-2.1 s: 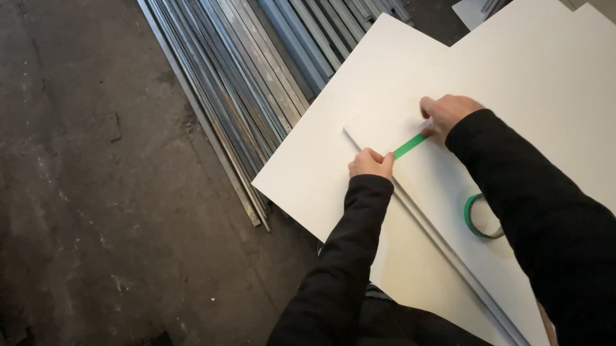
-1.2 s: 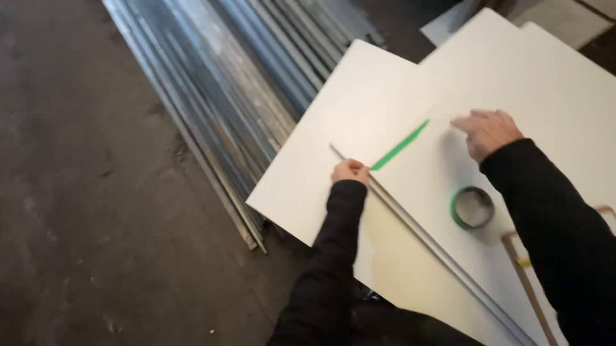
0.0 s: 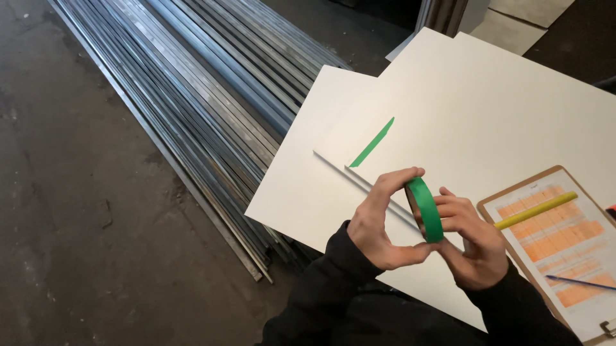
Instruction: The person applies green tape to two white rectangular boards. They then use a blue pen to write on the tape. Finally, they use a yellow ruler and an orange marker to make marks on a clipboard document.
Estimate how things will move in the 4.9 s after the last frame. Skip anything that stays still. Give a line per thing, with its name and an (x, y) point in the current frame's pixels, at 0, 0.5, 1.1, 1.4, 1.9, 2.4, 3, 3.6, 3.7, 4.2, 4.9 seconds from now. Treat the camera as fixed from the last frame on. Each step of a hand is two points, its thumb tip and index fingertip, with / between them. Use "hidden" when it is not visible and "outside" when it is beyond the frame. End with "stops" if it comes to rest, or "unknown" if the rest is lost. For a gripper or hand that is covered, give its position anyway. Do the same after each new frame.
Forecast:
roll of green tape: (424, 210) (429, 206) (428, 207) (429, 211) (431, 218) (433, 216) (435, 218) (437, 221) (439, 220) (440, 222) (438, 234)
left hand: (434, 246)/(412, 172) (438, 246)/(415, 173) (432, 245)/(423, 194) (434, 247)/(417, 207) (434, 252)/(418, 205) (434, 250)/(414, 200) (436, 253)/(418, 202) (437, 254)/(428, 211) (439, 251)/(419, 220) (441, 250)/(422, 211) (412, 218)/(416, 215)
right hand: (433, 238)/(429, 225) (435, 243)/(431, 224) (433, 238)/(431, 225) (433, 241)/(432, 230) (432, 246)/(431, 238) (435, 246)/(434, 239) (434, 247)/(435, 236) (438, 250)/(437, 242) (443, 247)/(443, 237) (444, 247)/(447, 239) (442, 253)/(444, 246)

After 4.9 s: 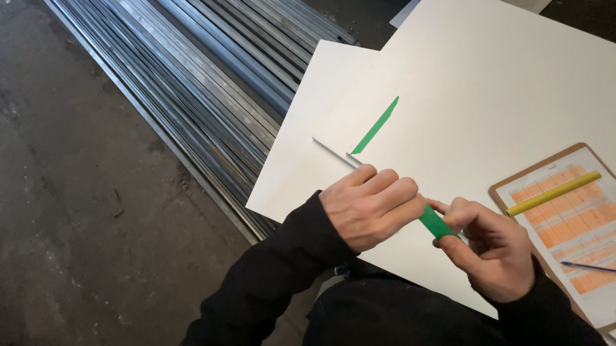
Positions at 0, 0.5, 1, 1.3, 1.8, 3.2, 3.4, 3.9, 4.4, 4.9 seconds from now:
roll of green tape: (435, 222) (440, 184) (432, 184) (415, 181) (417, 184) (425, 166) (450, 150) (465, 149) stops
green tape strip with square end: hidden hidden hidden hidden (382, 174) (370, 166) (319, 129) (330, 133) stops
left hand: (407, 207)/(411, 203) (405, 217)/(411, 206) (413, 196)/(411, 186) (384, 181)/(381, 177) (361, 170)/(355, 168) (334, 160)/(334, 162) (309, 144)/(300, 146) (321, 146)/(316, 150) (325, 149)/(323, 159) (326, 147)/(325, 157)
right hand: (442, 239)/(443, 232) (441, 212)/(444, 201) (431, 210)/(436, 193) (418, 206)/(421, 191) (411, 193)/(423, 191) (430, 167)/(438, 185) (436, 157)/(445, 161) (357, 129)/(356, 135) (354, 120)/(361, 119) (350, 118)/(359, 115)

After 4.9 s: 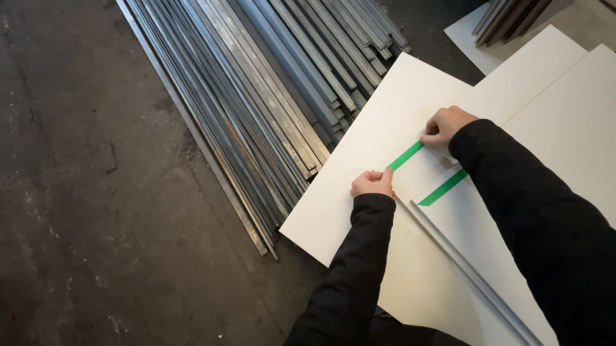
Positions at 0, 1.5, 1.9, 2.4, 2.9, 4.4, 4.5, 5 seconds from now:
roll of green tape: (567, 221) (567, 221) (567, 221) (567, 221) (567, 221) (384, 213) (384, 215) (395, 215)
green tape strip with square end: (406, 156) (414, 150) (423, 148) stops
blue ballpoint pen: outside outside outside outside outside (588, 202) (586, 192) outside
clipboard with highlighted sheet and yellow ruler: outside outside outside outside outside (525, 257) stops
left hand: (391, 168)/(387, 179) (378, 177)/(377, 171) (348, 173)/(350, 172) (339, 161)/(350, 160) (516, 251)/(542, 235) (375, 235)/(378, 226) (376, 238)/(377, 228) (361, 316)/(351, 303)
right hand: (422, 140)/(431, 138) (525, 203)/(545, 218) (539, 342)/outside outside outside (602, 213)/(599, 203) (597, 200)/(595, 195) outside

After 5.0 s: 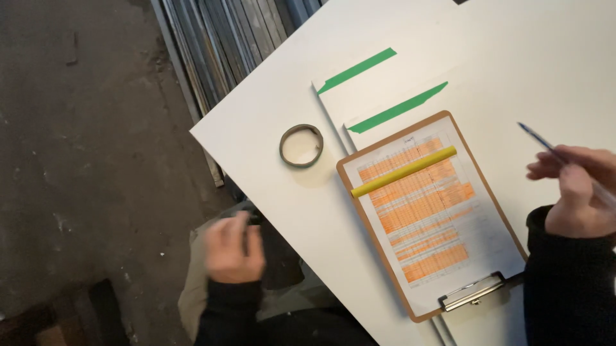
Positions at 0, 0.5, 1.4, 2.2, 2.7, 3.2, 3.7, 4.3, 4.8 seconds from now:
blue ballpoint pen: (561, 159) (556, 178) (382, 54) (366, 49) (373, 48) (381, 49) stops
left hand: (253, 228)/(243, 214) (252, 268)/(217, 251) (277, 225)/(240, 202) (278, 220)/(238, 203) stops
right hand: (577, 174)/(562, 162) (550, 173)/(549, 170) (359, 71)/(358, 69) (346, 67)/(349, 65) (351, 68)/(355, 67) (358, 68)/(363, 65) (358, 66)/(361, 66) stops

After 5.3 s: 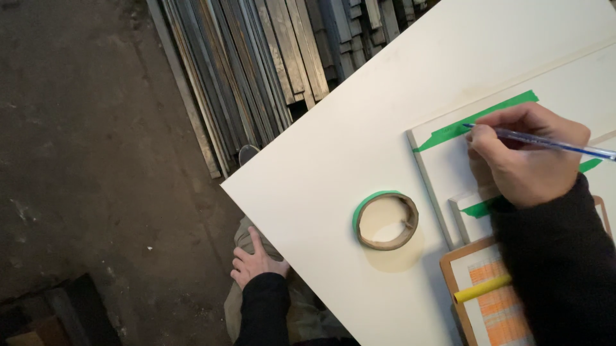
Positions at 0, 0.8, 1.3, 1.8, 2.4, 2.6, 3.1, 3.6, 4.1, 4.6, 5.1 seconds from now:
blue ballpoint pen: (542, 141) (539, 144) (537, 141) (541, 138) (545, 142) (543, 142) (555, 136) (553, 137) (558, 135) stops
right hand: (476, 125)/(480, 125) (472, 129)/(477, 128) (473, 127)/(479, 131) (481, 121)/(484, 128) (484, 125)/(488, 127) (484, 125)/(489, 132) (501, 122)/(501, 131) (493, 119)/(498, 121) (500, 115)/(502, 118) (501, 114)/(504, 118) (507, 116)/(510, 119)

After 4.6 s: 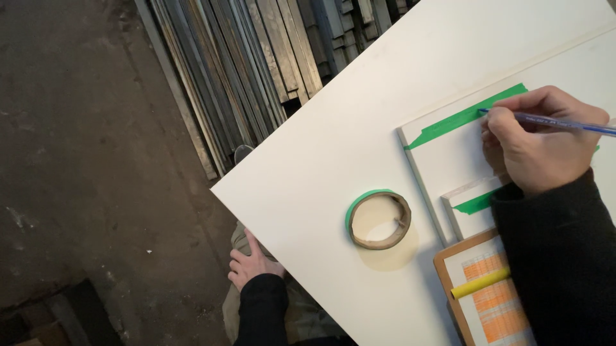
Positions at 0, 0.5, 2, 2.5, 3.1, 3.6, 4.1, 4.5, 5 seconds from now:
blue ballpoint pen: (552, 122) (554, 122) (590, 187) (533, 238) (528, 244) (534, 245) (530, 244) (540, 246) (533, 246)
right hand: (493, 104)/(497, 108) (499, 106)/(503, 109) (534, 174)/(536, 176) (474, 208)/(477, 205) (473, 209)/(475, 209) (476, 210)/(479, 209) (472, 209)/(475, 208) (482, 208)/(485, 211) (477, 209)/(479, 212)

